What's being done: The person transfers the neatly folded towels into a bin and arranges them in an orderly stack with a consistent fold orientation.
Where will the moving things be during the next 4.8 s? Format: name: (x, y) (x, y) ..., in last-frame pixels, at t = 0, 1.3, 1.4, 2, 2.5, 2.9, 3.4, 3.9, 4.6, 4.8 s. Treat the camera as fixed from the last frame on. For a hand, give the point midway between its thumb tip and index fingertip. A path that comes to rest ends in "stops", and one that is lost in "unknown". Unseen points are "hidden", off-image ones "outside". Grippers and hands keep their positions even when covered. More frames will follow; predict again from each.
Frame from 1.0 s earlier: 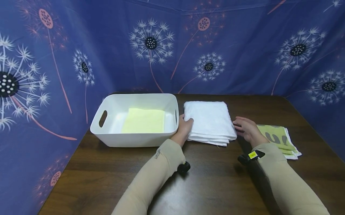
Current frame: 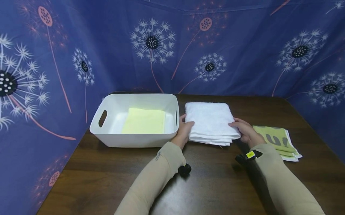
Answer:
folded white towel: (211, 122) (220, 118) (220, 118) (223, 114) (226, 112) (225, 110) (226, 108) (226, 107) (221, 104) (220, 103)
left hand: (193, 118) (200, 113) (200, 112) (203, 108) (204, 105) (204, 103) (203, 101) (201, 99) (195, 96) (194, 95)
right hand: (234, 121) (247, 116) (248, 116) (252, 113) (255, 111) (255, 109) (257, 106) (257, 105) (254, 102) (252, 101)

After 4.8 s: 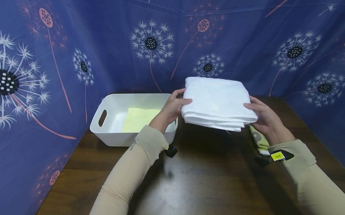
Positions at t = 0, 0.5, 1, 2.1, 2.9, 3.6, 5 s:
folded white towel: (218, 102) (214, 100) (210, 98) (199, 95) (192, 94) (183, 95) (163, 95)
left hand: (192, 95) (189, 92) (185, 91) (174, 88) (167, 87) (159, 88) (139, 89)
right hand: (249, 100) (246, 96) (241, 95) (231, 91) (224, 91) (214, 90) (194, 90)

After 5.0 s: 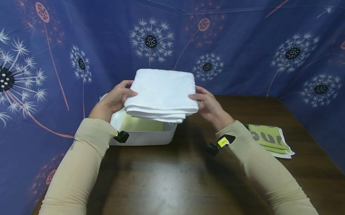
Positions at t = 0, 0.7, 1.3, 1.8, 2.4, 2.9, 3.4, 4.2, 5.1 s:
folded white towel: (163, 94) (154, 96) (150, 98) (148, 99) (142, 103) (139, 105) (139, 107) (139, 109) (144, 119)
left hand: (139, 88) (130, 90) (125, 93) (123, 95) (120, 99) (119, 102) (118, 105) (118, 110) (120, 107)
right hand: (195, 90) (185, 92) (179, 95) (176, 97) (171, 100) (170, 102) (169, 105) (166, 108) (168, 106)

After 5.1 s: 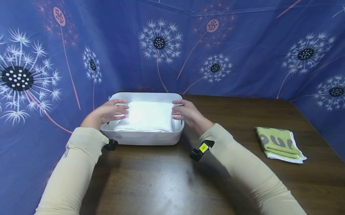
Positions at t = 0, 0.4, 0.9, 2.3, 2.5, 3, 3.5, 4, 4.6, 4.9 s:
left hand: (129, 107) (134, 104) (144, 102) (181, 99) (184, 100) (192, 101) (201, 102) (209, 102) (220, 106) (222, 108)
right hand: (176, 106) (179, 105) (185, 103) (208, 102) (212, 101) (222, 100) (232, 100) (241, 100) (252, 101) (257, 102)

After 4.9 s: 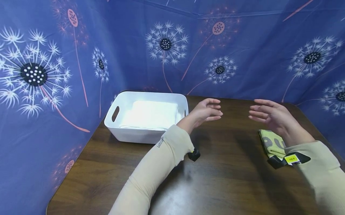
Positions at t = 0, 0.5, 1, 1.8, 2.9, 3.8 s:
left hand: (226, 109) (233, 112) (239, 115) (247, 122) (262, 135) (265, 140)
right hand: (262, 104) (266, 106) (272, 109) (278, 114) (295, 130) (305, 136)

